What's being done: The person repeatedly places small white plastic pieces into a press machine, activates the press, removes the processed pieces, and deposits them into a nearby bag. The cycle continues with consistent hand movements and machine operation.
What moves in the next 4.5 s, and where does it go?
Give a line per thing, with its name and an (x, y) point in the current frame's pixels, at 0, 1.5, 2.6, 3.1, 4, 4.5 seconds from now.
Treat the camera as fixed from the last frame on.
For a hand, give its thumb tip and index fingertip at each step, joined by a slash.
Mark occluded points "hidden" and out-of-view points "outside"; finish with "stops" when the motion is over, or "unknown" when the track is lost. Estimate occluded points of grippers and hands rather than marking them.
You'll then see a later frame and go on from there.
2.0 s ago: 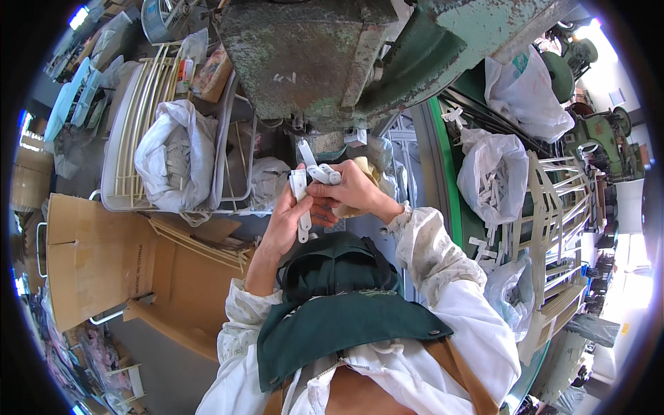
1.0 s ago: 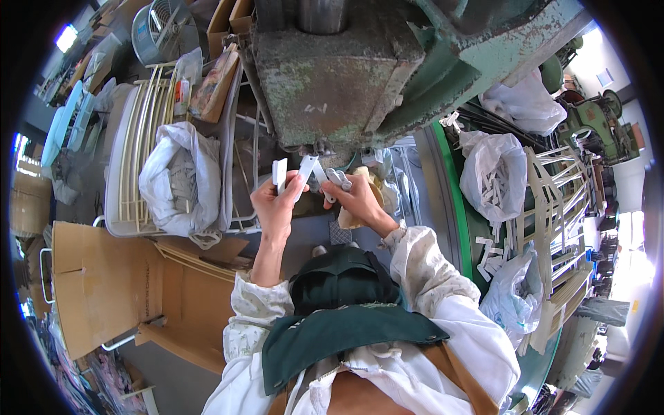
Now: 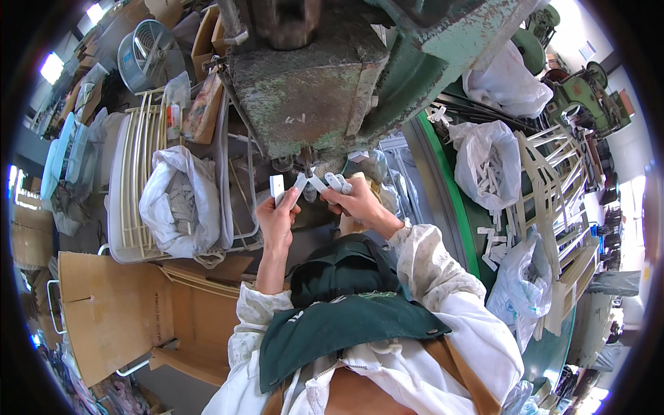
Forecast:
bunch of white rounded strips: (338, 184) (352, 189) hidden hidden hidden (333, 175)
bunch of white flat strips: (277, 188) (291, 207) (291, 181) (287, 192) (280, 192) (288, 173)
white strip with holes: hidden (323, 204) (326, 188) (317, 192) (317, 192) (322, 194)
white strip with holes: hidden hidden hidden hidden (296, 190) (305, 175)
left hand: (294, 188)/(295, 198) (317, 200)/(318, 202) (311, 179)/(313, 184) (302, 195)/(308, 193) (293, 194)/(302, 193) (303, 181)/(309, 188)
right hand: (325, 193)/(328, 202) (343, 191)/(341, 191) (319, 161)/(320, 155) (324, 159)/(326, 152) (310, 170)/(320, 168) (319, 188)/(327, 194)

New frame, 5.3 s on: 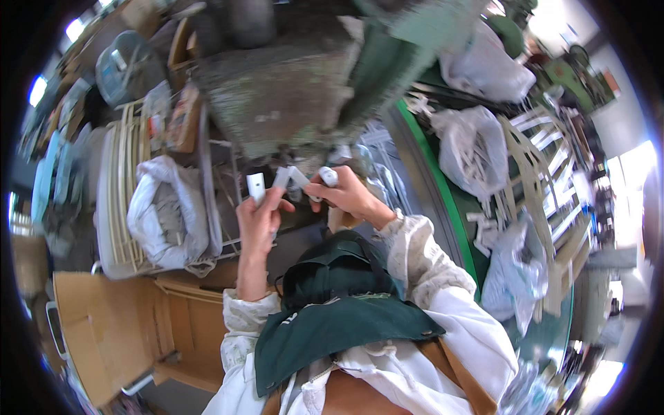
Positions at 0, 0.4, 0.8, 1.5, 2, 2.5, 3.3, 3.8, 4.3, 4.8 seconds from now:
bunch of white rounded strips: (328, 176) (431, 170) (315, 168) hidden hidden (303, 173) (311, 183) (448, 173) (337, 178) hidden
bunch of white flat strips: (256, 188) (270, 206) (270, 191) (267, 189) hidden hidden hidden hidden hidden hidden
white strip with holes: hidden hidden (294, 178) (296, 190) (297, 191) (301, 199) (294, 186) hidden hidden hidden
white strip with holes: hidden hidden hidden hidden (266, 189) (280, 179) (275, 188) hidden hidden hidden
white strip with holes: hidden hidden hidden hidden hidden hidden hidden hidden (319, 186) (302, 186)
left hand: (272, 191)/(280, 197) (288, 202)/(296, 209) (289, 185)/(297, 187) (288, 186)/(288, 191) (266, 195)/(270, 195) (277, 180)/(281, 171) (270, 191)/(276, 201) (320, 203)/(330, 204) (322, 195)/(326, 195) (285, 176)/(290, 184)
right hand: (309, 188)/(311, 194) (426, 166)/(423, 157) (301, 176)/(306, 180) (304, 159)/(297, 149) (293, 172)/(292, 165) (293, 180)/(298, 178) (300, 191)/(304, 201) (453, 151)/(447, 152) (326, 180)/(332, 186) (304, 166)/(303, 155)

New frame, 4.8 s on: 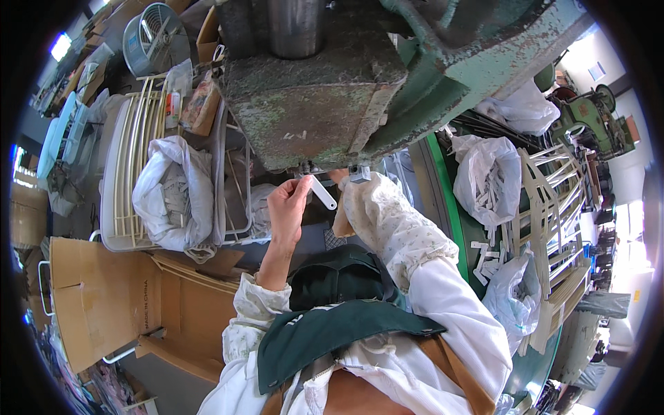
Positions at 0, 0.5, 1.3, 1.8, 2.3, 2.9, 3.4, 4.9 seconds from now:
white strip with holes: (323, 193) (316, 196) (316, 196) (316, 196) (316, 196) (316, 196) (316, 196) (310, 188)
white strip with holes: hidden hidden hidden hidden hidden hidden (363, 231) (296, 180)
small stack of white flat strips: hidden hidden hidden hidden (471, 242) (452, 224) (340, 231) (277, 179)
small stack of white rounded strips: hidden hidden hidden hidden hidden (466, 239) (398, 220) (332, 197)
left hand: (307, 178)/(310, 187) (307, 184)/(308, 194) (298, 179)/(300, 186) (415, 237)/(417, 241) (442, 257)/(438, 259) (456, 228)/(454, 228) (353, 231)/(360, 233) (297, 180)/(300, 188)
right hand: (324, 166)/(325, 156) (326, 164)/(324, 158) (303, 174)/(311, 165) (477, 263)/(482, 261) (473, 254)/(477, 247) (456, 238)/(455, 242) (379, 218)/(382, 214) (314, 199)/(314, 208)

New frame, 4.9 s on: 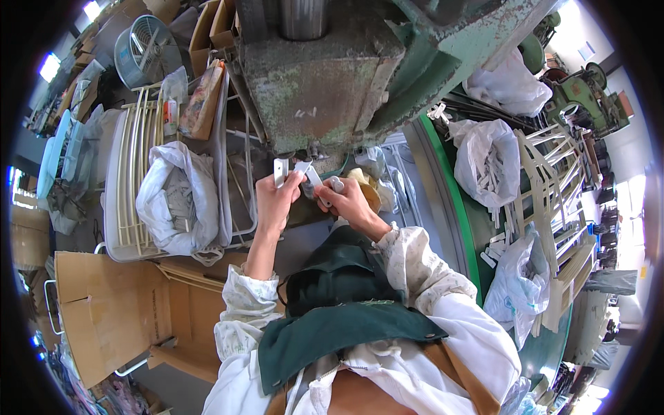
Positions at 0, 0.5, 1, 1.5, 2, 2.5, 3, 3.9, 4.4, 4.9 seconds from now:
white strip with holes: (313, 177) (316, 175) (320, 179) (430, 153) hidden hidden hidden hidden hidden hidden
white strip with holes: (299, 171) (304, 171) (300, 177) (413, 136) hidden hidden hidden hidden hidden hidden
small stack of white flat strips: (280, 171) (283, 172) (270, 187) (258, 198) (314, 202) (286, 178) (286, 175) (284, 197) hidden hidden
small stack of white rounded strips: (336, 185) (340, 180) (345, 184) (442, 171) (358, 182) hidden hidden hidden hidden (337, 180)
white strip with holes: hidden hidden hidden hidden (336, 187) (316, 182) (316, 180) (316, 185) stops
white strip with holes: hidden hidden hidden hidden hidden hidden hidden hidden (287, 179) (303, 175)
left hand: (300, 170)/(303, 179) (301, 175)/(306, 183) (293, 184)/(296, 191) (279, 192)/(293, 197) (339, 200)/(342, 198) (309, 176)/(311, 184) (310, 176)/(306, 187) (290, 195)/(304, 195) (291, 189)/(298, 187) (300, 179)/(304, 189)
right hand: (319, 188)/(318, 197) (322, 185)/(324, 194) (328, 187)/(327, 199) (426, 166)/(417, 169) (344, 186)/(343, 193) (323, 156)/(324, 152) (320, 158)/(321, 151) (328, 158)/(327, 147) (313, 168)/(319, 166) (321, 189)/(324, 198)

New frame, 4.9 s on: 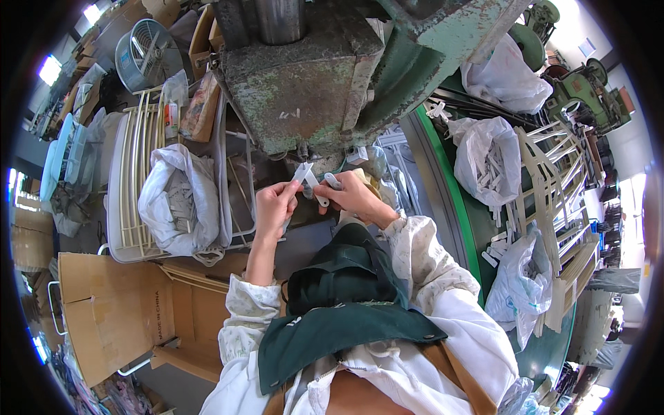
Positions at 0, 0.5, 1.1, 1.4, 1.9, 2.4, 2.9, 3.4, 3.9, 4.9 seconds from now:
white plastic bag of strips: (487, 160) (487, 160) (487, 160) (487, 160) (487, 160) (487, 160) (487, 160) (487, 160) (487, 160) (483, 134)
small stack of white rounded strips: (332, 181) (336, 181) (437, 179) (346, 177) hidden hidden hidden (350, 167) (493, 237) hidden
white strip with holes: hidden hidden hidden (338, 188) (312, 181) (312, 183) (310, 187) (308, 162) stops
left hand: (295, 181)/(300, 190) (289, 180)/(293, 187) (354, 200)/(361, 201) (344, 202)/(342, 211) (316, 183)/(323, 192) (316, 187)/(322, 195) (312, 199)/(319, 202) (303, 196)/(314, 199) (480, 202)/(486, 191) (485, 126)/(480, 120)
right hand: (316, 190)/(320, 199) (321, 192)/(323, 198) (439, 165)/(435, 157) (341, 174)/(330, 176) (323, 156)/(317, 150) (329, 158)/(325, 155) (315, 168)/(311, 166) (343, 176)/(348, 167) (493, 233)/(490, 232) (472, 198)/(483, 190)

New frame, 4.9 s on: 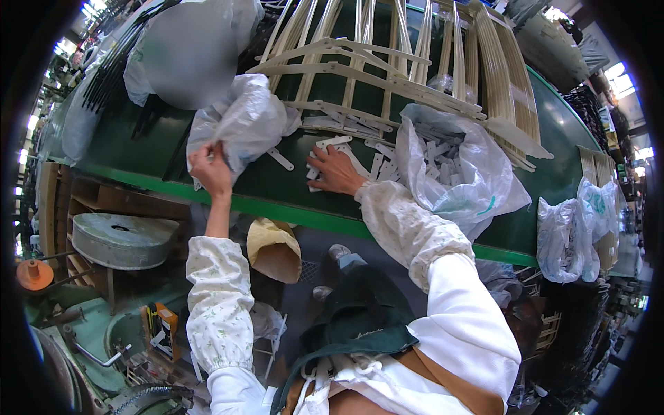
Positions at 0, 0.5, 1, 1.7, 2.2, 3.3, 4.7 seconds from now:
white plastic bag of strips: (241, 127) (232, 121) (239, 147) stops
handful of white strips: (337, 156) (338, 154) (337, 169) (327, 173) (330, 162) (317, 159) (251, 404)
left hand: (218, 141)/(212, 143) (200, 131)/(194, 135) (320, 211)/(312, 194) (321, 197)/(312, 177) (319, 166)/(323, 161) (326, 153)/(332, 161) (246, 397)/(249, 394)
right hand: (310, 182)/(309, 159) (284, 163)/(283, 155) (334, 159)/(337, 140) (346, 179)/(338, 163) (334, 159)/(339, 154) (339, 167)/(342, 163) (211, 358)/(206, 353)

